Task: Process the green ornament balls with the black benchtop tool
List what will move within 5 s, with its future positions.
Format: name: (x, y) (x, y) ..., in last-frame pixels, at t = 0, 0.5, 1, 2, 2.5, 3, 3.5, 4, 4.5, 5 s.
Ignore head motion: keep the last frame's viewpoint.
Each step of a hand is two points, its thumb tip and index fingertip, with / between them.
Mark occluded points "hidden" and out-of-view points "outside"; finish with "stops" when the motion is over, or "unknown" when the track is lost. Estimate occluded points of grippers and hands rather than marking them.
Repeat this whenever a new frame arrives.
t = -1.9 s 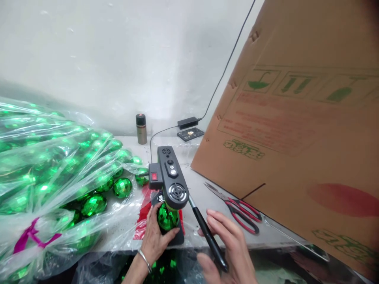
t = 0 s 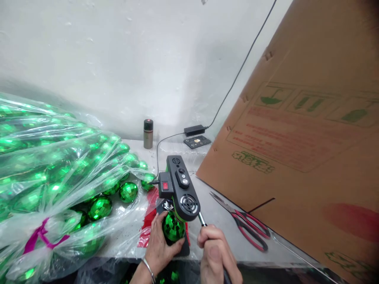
green faceted ornament ball: (129, 192) (129, 192) (129, 192) (129, 189) (137, 201) (152, 220) (169, 224) (173, 228) stops
black benchtop drill press lever: (213, 247) (212, 247) (218, 245) (217, 246) (217, 247) (223, 245) (223, 246) (220, 248) (215, 249) (215, 250)
left hand: (177, 237)/(166, 214) (178, 236)/(167, 212) (178, 234)/(167, 211) (133, 190)/(130, 184) (144, 204)/(131, 189) (151, 217)/(148, 210) (171, 232)/(157, 214) (177, 234)/(165, 214) stops
right hand: (208, 241)/(200, 256) (210, 240)/(198, 257) (212, 230)/(199, 244) (211, 229)/(200, 245) (211, 232)/(201, 249) (216, 220)/(205, 244) (211, 230)/(205, 247) (213, 233)/(203, 251) (211, 239)/(198, 257) (209, 239)/(198, 255)

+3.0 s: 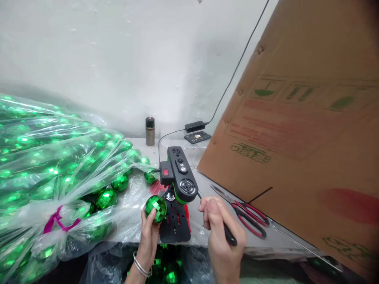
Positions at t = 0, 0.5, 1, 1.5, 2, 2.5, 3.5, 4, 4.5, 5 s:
green faceted ornament ball: (156, 209) (172, 214) (176, 217) (177, 217) (177, 217) (177, 216) (179, 215) hidden hidden hidden
green faceted ornament ball: (150, 177) (150, 177) (150, 177) (150, 177) (150, 177) (150, 177) (150, 177) (150, 177) (156, 193) (163, 212)
black benchtop drill press lever: (217, 219) (217, 220) (216, 224) (212, 228) (212, 229) (211, 228) (207, 224) (209, 224) (211, 224) (215, 219)
left hand: (154, 206)/(152, 202) (174, 221)/(160, 205) (179, 223)/(168, 205) (180, 224)/(169, 205) (181, 224)/(170, 205) (180, 223)/(171, 204) (182, 223)/(174, 202) unknown
right hand: (211, 198)/(202, 220) (208, 209)/(202, 223) (209, 213)/(201, 227) (208, 219)/(197, 235) (206, 219)/(197, 234) (207, 220)/(200, 236) (204, 215)/(202, 233) unknown

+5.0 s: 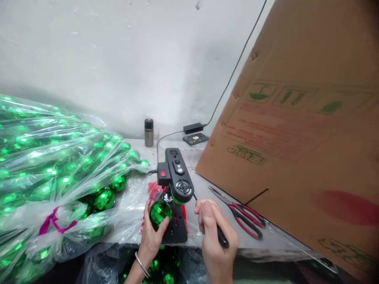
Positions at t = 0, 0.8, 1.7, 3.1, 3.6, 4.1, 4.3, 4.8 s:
green faceted ornament ball: (160, 213) (174, 219) (175, 221) (178, 217) hidden hidden hidden hidden
green faceted ornament ball: (104, 200) (104, 200) (104, 200) (104, 200) (104, 200) (107, 198) (115, 195) (157, 213)
black benchtop drill press lever: (210, 219) (212, 224) (208, 229) hidden hidden (205, 224) (207, 226) (211, 222)
left hand: (164, 215)/(151, 202) (178, 224)/(169, 206) (179, 228)/(171, 207) (185, 229)/(175, 205) unknown
right hand: (205, 203)/(195, 219) (206, 212)/(196, 227) (207, 223)/(195, 238) unknown

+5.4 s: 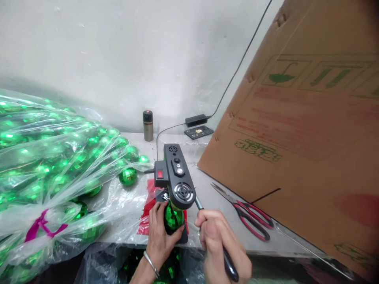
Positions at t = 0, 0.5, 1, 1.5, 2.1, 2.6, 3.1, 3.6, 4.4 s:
green faceted ornament ball: (128, 176) (128, 176) (128, 176) (128, 176) (128, 176) (128, 176) (128, 176) (130, 186) (168, 217)
black benchtop drill press lever: (216, 237) (210, 237) (209, 239) (209, 241) (202, 239) (215, 232) (210, 235) (210, 235) (213, 236)
left hand: (175, 222)/(165, 204) (177, 226)/(165, 204) (177, 225)/(165, 204) (177, 222)/(165, 203) (178, 221)/(166, 201) (174, 230)/(158, 206) (140, 209)/(136, 200) (139, 184)/(124, 176) (170, 223)/(163, 201)
right hand: (208, 220)/(196, 241) (206, 230)/(193, 246) (208, 231)/(194, 248) (206, 231)/(192, 246) (202, 231)/(188, 241) (208, 213)/(198, 240) (205, 220)/(194, 236) (204, 220)/(194, 235) (206, 222)/(196, 238)

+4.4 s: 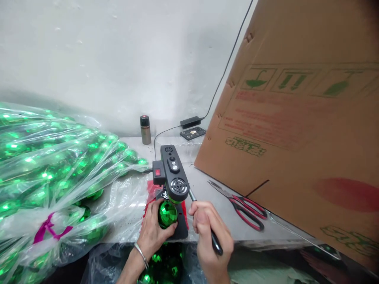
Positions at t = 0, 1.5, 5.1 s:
left hand: (170, 221)/(163, 200) (179, 224)/(169, 201) (146, 210)/(136, 197)
right hand: (199, 210)/(191, 225) (201, 219)/(190, 233) (199, 203)/(192, 224)

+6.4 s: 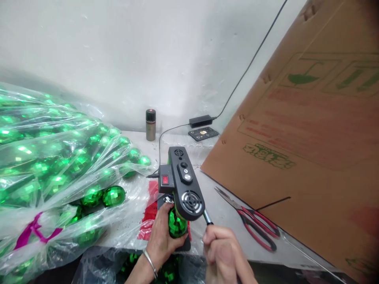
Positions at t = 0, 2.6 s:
left hand: (182, 232)/(173, 205) (117, 202)/(113, 193)

